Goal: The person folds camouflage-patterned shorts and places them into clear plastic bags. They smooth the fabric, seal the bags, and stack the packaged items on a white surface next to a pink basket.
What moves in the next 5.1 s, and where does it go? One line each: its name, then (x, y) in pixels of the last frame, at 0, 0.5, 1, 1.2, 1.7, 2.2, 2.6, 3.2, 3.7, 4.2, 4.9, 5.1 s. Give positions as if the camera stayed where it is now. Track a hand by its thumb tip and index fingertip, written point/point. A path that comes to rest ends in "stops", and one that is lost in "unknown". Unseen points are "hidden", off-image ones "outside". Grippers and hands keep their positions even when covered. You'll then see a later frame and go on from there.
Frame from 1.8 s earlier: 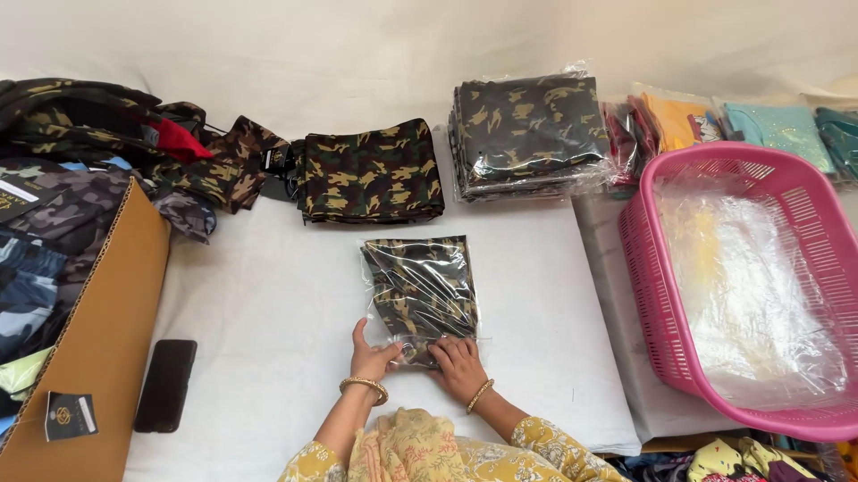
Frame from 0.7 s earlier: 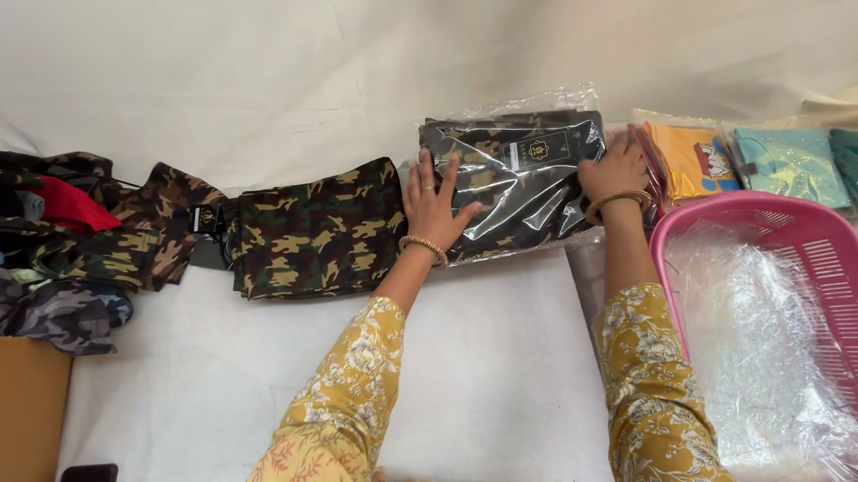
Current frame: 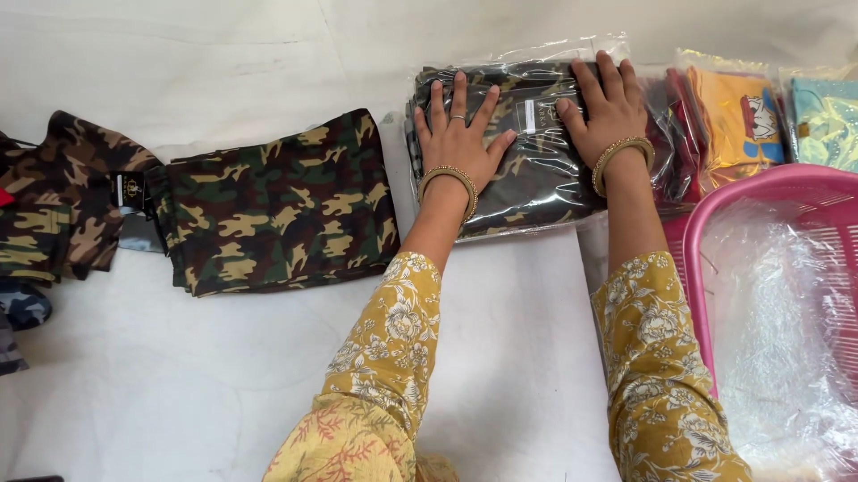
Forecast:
clear plastic bag: hidden hidden hidden (780, 383) (501, 387) (273, 406) (295, 395) (280, 418) (231, 428) stops
green camouflage shorts: (282, 204) (282, 204) (282, 204) (282, 204) (282, 204) (282, 204) (282, 204) (277, 200) (330, 398) (345, 404) (371, 417) (368, 424)
left hand: (512, 132)/(496, 86) (411, 312)/(406, 273) outside/(349, 476) outside/(334, 469) outside/(323, 470) outside/(329, 449) (322, 472)/(323, 448) (298, 464)/(301, 437) (295, 443)/(286, 402) (292, 445)/(291, 408) (373, 436)/(375, 412) (384, 421)/(379, 395)
right hand: (560, 104)/(576, 61) (601, 82)/(630, 33) (696, 373)/(712, 340) (697, 389)/(694, 379) (448, 421)/(458, 405) outside/(357, 454) (389, 295)/(388, 270) (361, 230)/(371, 236) outside (365, 346)/(387, 312) (449, 424)/(470, 409) (376, 436)/(378, 419)

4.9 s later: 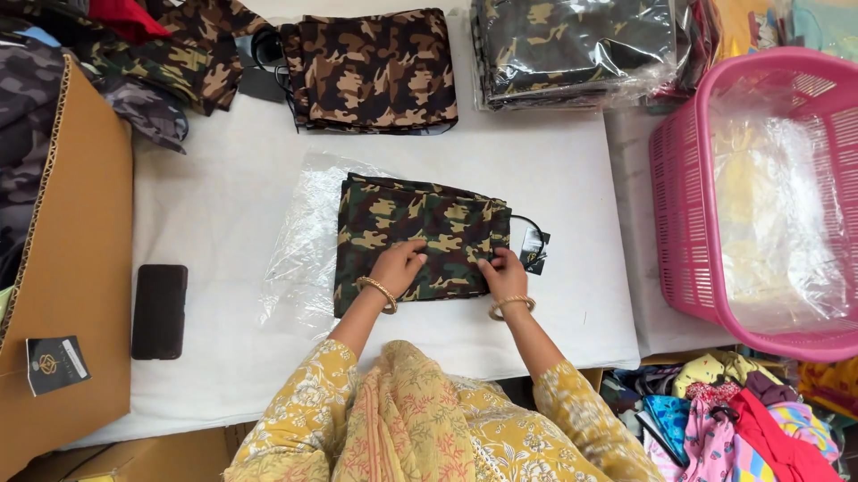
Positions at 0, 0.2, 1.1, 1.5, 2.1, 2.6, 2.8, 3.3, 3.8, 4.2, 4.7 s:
clear plastic bag: (308, 244) (308, 244) (308, 244) (308, 244) (308, 244) (308, 244) (308, 244) (308, 244) (308, 244) (332, 244) (384, 215)
green camouflage shorts: (422, 241) (423, 242) (342, 244) (346, 244) (376, 241) (430, 248) (430, 246) (423, 241) (426, 253) (456, 220) (529, 238)
left hand: (423, 257)/(423, 243) (435, 240)/(426, 230) (192, 256)/(162, 231) (194, 247)/(160, 229) (293, 231)/(287, 222) (385, 283)/(382, 254) (366, 279)/(344, 255) (372, 281)/(355, 273) (369, 252)/(375, 248) (324, 308)/(336, 279) (393, 260)/(385, 223)
right hand: (481, 260)/(498, 251) (426, 257)/(427, 246) (332, 236)/(348, 224) (365, 245)/(385, 230) (361, 244)/(342, 226) (492, 234)/(492, 226) (502, 236)/(517, 211) (434, 212)/(430, 191) (414, 294)/(405, 241) (456, 210)/(454, 193) (540, 229)/(530, 213)

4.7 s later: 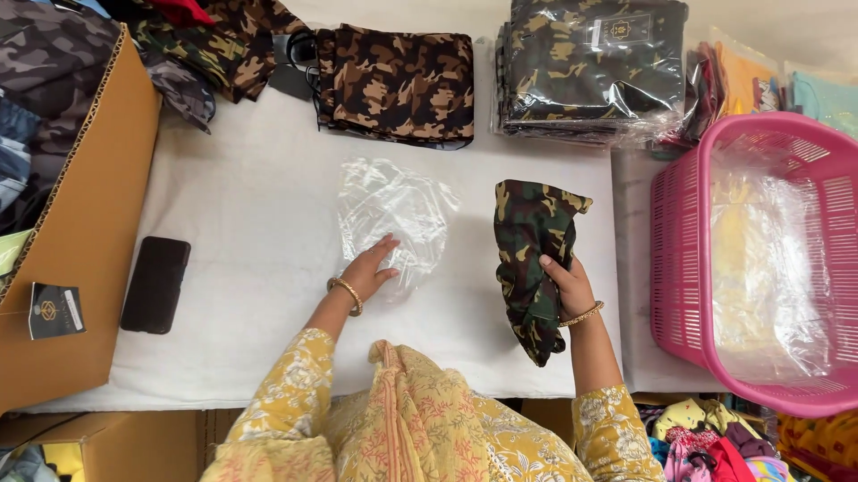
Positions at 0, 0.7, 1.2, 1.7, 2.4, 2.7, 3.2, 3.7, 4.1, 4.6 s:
clear plastic bag: (394, 225) (429, 236) (457, 219) (422, 228) (418, 231) (432, 228) (447, 224) (480, 215) (450, 207) (403, 227)
green camouflage shorts: (535, 262) (537, 272) (564, 279) (573, 291) (540, 283) (487, 281) (488, 325) (488, 301) (459, 268) (428, 255)
left hand: (396, 271)/(394, 234) (404, 268)/(407, 256) (440, 295)/(452, 294) (452, 300)/(460, 268) (377, 288)/(381, 288) (416, 313)/(426, 304) (421, 275)/(432, 269) (447, 270)/(461, 259) (452, 288)/(456, 259) (433, 301)/(422, 271)
right hand: (545, 257)/(537, 241) (545, 272)/(544, 256) (568, 286)/(571, 267) (580, 292)/(583, 274) (545, 282)/(548, 264) (487, 277)/(494, 265) (496, 345)/(489, 310) (490, 305)/(499, 277) (462, 272)/(472, 245) (438, 251)/(444, 224)

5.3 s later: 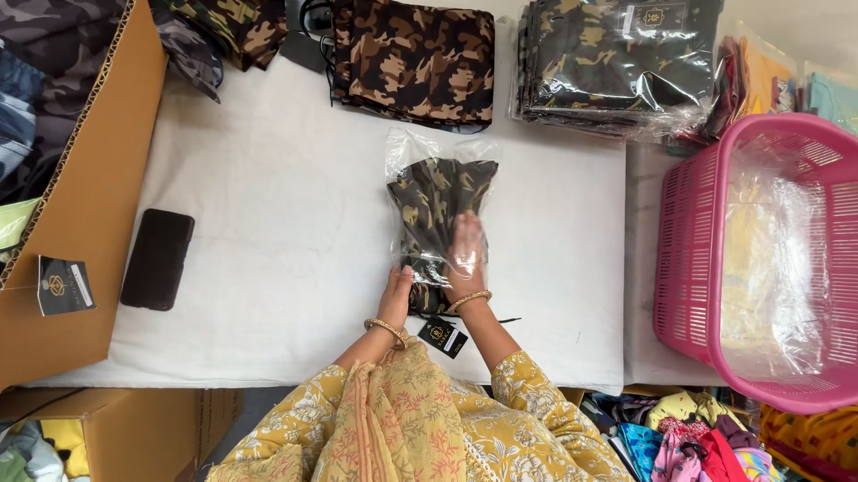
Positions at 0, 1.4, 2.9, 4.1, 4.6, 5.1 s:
clear plastic bag: (440, 208) (460, 217) (461, 212) (456, 199) stops
green camouflage shorts: (437, 225) (460, 231) (461, 216) (458, 206) (457, 202) (455, 198)
left hand: (406, 268)/(400, 256) (411, 303)/(412, 278) (441, 270)/(435, 266) (438, 281)/(423, 277) (435, 280)/(420, 277) (431, 281)/(417, 280)
right hand: (467, 257)/(472, 214) (435, 306)/(441, 282) (451, 216)/(472, 185) (429, 176)/(422, 156) (427, 159)/(421, 150) (401, 160)/(400, 146)

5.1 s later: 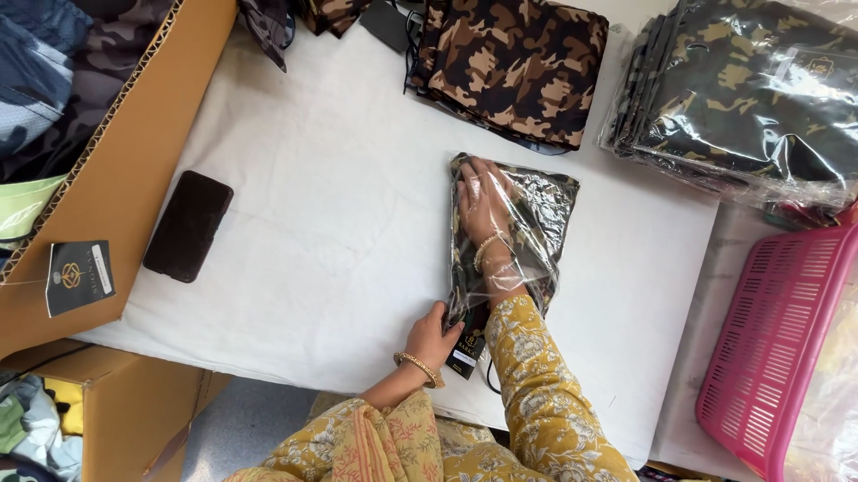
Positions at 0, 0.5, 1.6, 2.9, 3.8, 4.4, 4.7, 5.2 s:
clear plastic bag: (509, 234) (510, 241) (523, 243) (514, 260) (520, 258) (524, 255) (524, 256) (520, 245)
green camouflage shorts: (509, 238) (511, 247) (519, 251) (513, 261) (524, 263) (522, 256) (522, 258) (522, 250)
left hand: (460, 320)/(445, 314) (457, 319)/(443, 313) (461, 316)/(450, 308) (430, 308)/(431, 316) (478, 308)/(496, 295) (482, 306)/(493, 300) (484, 308)/(497, 300) (499, 304)/(511, 298)
right hand: (461, 182)/(463, 164) (463, 202)/(472, 174) (532, 220)/(572, 206) (496, 347)/(510, 319) (504, 380)/(507, 373) (486, 357)/(491, 360) (490, 354)/(502, 337) (478, 362)/(490, 340)

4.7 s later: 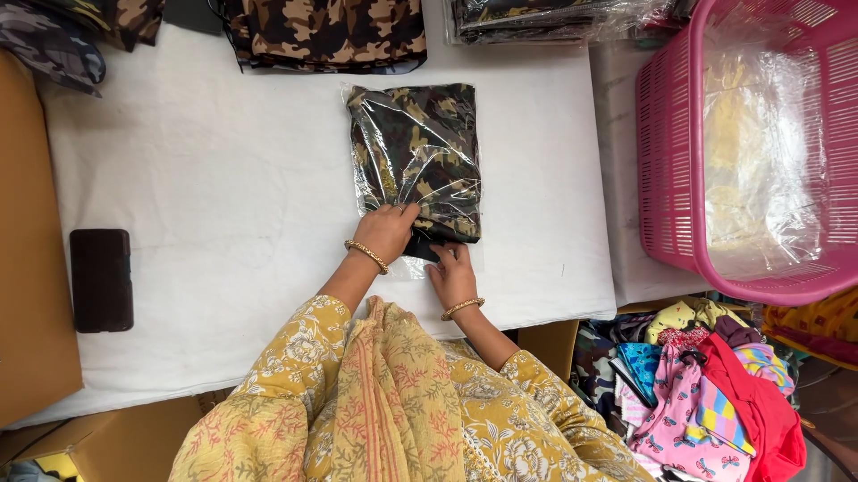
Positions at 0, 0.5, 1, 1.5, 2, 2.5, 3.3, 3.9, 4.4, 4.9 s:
left hand: (404, 227)/(411, 215) (421, 219)/(430, 208) (425, 216)/(430, 204) (427, 212)/(431, 207) (393, 263)/(401, 230) (396, 252)/(370, 212) (395, 251)/(397, 231) (425, 251)/(430, 239) (417, 253)/(419, 246) (414, 253)/(416, 247)
right hand: (430, 266)/(435, 246) (422, 277)/(422, 254) (463, 264)/(473, 243) (424, 235)/(422, 218) (430, 286)/(439, 253) (417, 285)/(419, 258) (439, 268)/(432, 253) (383, 140)/(372, 114) (375, 127)/(374, 107) (353, 130)/(359, 109)

